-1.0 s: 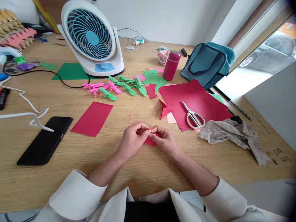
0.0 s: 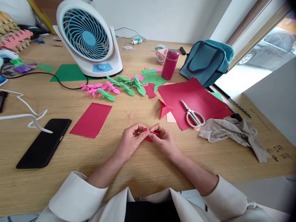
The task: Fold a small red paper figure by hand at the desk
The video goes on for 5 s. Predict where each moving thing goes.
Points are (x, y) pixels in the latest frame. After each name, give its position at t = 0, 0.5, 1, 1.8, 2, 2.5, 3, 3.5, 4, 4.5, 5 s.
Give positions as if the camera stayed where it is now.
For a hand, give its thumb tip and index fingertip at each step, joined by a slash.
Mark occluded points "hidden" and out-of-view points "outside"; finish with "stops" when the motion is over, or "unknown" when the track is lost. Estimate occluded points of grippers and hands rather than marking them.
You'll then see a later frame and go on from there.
small folded red paper: (149, 137) (148, 133) (149, 136) (150, 140) (152, 143) (151, 145) (150, 136) (154, 135) (155, 135) stops
left hand: (150, 131)/(147, 133) (148, 131)/(148, 131) (150, 132)/(146, 130) (152, 136)/(150, 135) (152, 138)/(151, 138) (153, 139)/(152, 139) (150, 134)/(146, 135) (147, 134)/(145, 134) (145, 134)/(145, 135) stops
right hand: (147, 133)/(150, 134) (152, 133)/(150, 133) (149, 132)/(149, 131) (150, 136)/(151, 136) (152, 138)/(153, 138) (152, 139)/(152, 139) (150, 139)/(149, 131) (150, 136)/(151, 137) (151, 136)/(149, 134) (151, 134)/(147, 134) (149, 134)/(148, 133)

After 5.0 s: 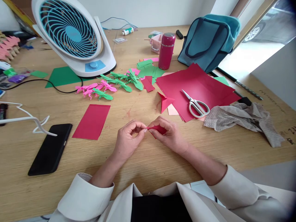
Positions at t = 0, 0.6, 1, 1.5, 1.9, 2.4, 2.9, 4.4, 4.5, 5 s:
small folded red paper: (158, 129) (159, 129) (159, 129) (157, 130) (157, 131) (157, 129) (158, 129) (152, 140) (153, 137) (148, 136)
left hand: (145, 129)/(146, 130) (145, 130)/(146, 131) (145, 130)/(146, 131) (146, 130)/(146, 131) (147, 128)/(147, 131) (146, 130)/(146, 129) (144, 129)/(145, 130) (144, 136)/(145, 139) stops
right hand: (151, 130)/(149, 130) (150, 130)/(150, 130) (150, 130)/(150, 130) (150, 131)/(150, 130) (150, 131)/(148, 130) (150, 130)/(149, 129) (150, 130)/(148, 130) (150, 136)/(150, 140) stops

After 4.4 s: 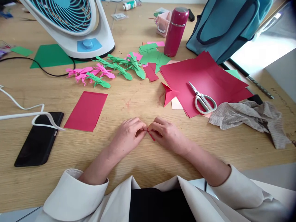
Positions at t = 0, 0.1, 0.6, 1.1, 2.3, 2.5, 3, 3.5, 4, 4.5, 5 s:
small folded red paper: (153, 135) (154, 132) (149, 130) (148, 130) (148, 131) (151, 135) (152, 132) (153, 129) stops
right hand: (151, 131)/(151, 135) (151, 131)/(150, 134) (150, 130)/(151, 133) (151, 131)/(151, 134) (151, 131)/(150, 132) (152, 130)/(150, 133) (156, 133)/(152, 137) (156, 136)/(151, 136) (159, 135)/(155, 138) (153, 132)/(151, 129) (154, 130)/(149, 126)

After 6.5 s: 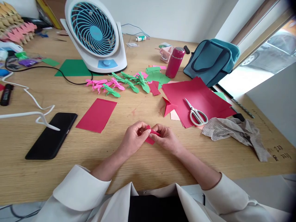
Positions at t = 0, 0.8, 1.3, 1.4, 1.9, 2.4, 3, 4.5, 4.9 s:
right hand: (148, 134)/(152, 137) (152, 131)/(153, 129) (153, 130)/(153, 129) (153, 130)/(154, 129) (153, 129)/(153, 129) (154, 131)/(155, 131) (149, 134)/(150, 132) (148, 135)/(153, 138) (156, 126)/(148, 136)

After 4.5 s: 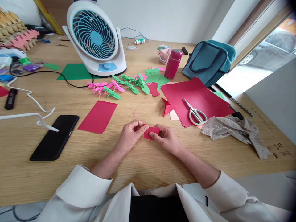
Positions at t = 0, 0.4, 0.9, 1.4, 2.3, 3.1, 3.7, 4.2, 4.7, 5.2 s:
small folded red paper: (151, 132) (153, 137) (152, 133) (149, 136) (149, 139) (152, 138) (154, 135) (154, 137) stops
left hand: (149, 126)/(146, 131) (150, 129)/(148, 132) (152, 129)/(150, 129) (151, 130)/(149, 131) (149, 129)/(149, 132) (145, 128)/(146, 130) (143, 125)/(146, 127) (150, 128)/(148, 132) stops
right hand: (148, 135)/(153, 137) (156, 126)/(148, 136) (152, 130)/(156, 130) (150, 132)/(153, 132) (147, 132)/(151, 134) (149, 133)/(150, 133) (151, 131)/(151, 132) (150, 132)/(151, 133) stops

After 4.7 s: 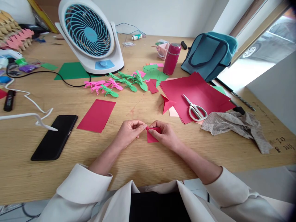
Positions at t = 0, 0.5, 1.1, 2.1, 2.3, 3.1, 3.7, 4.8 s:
small folded red paper: (153, 135) (153, 136) (153, 136) (152, 136) (152, 136) (157, 127) (156, 127) (150, 128)
right hand: (148, 130)/(149, 131) (148, 131)/(149, 132) (148, 131)/(149, 132) (148, 130)/(150, 132) (148, 131)/(149, 133) (157, 130)/(153, 132) (155, 131)/(152, 132) (148, 130)/(152, 126)

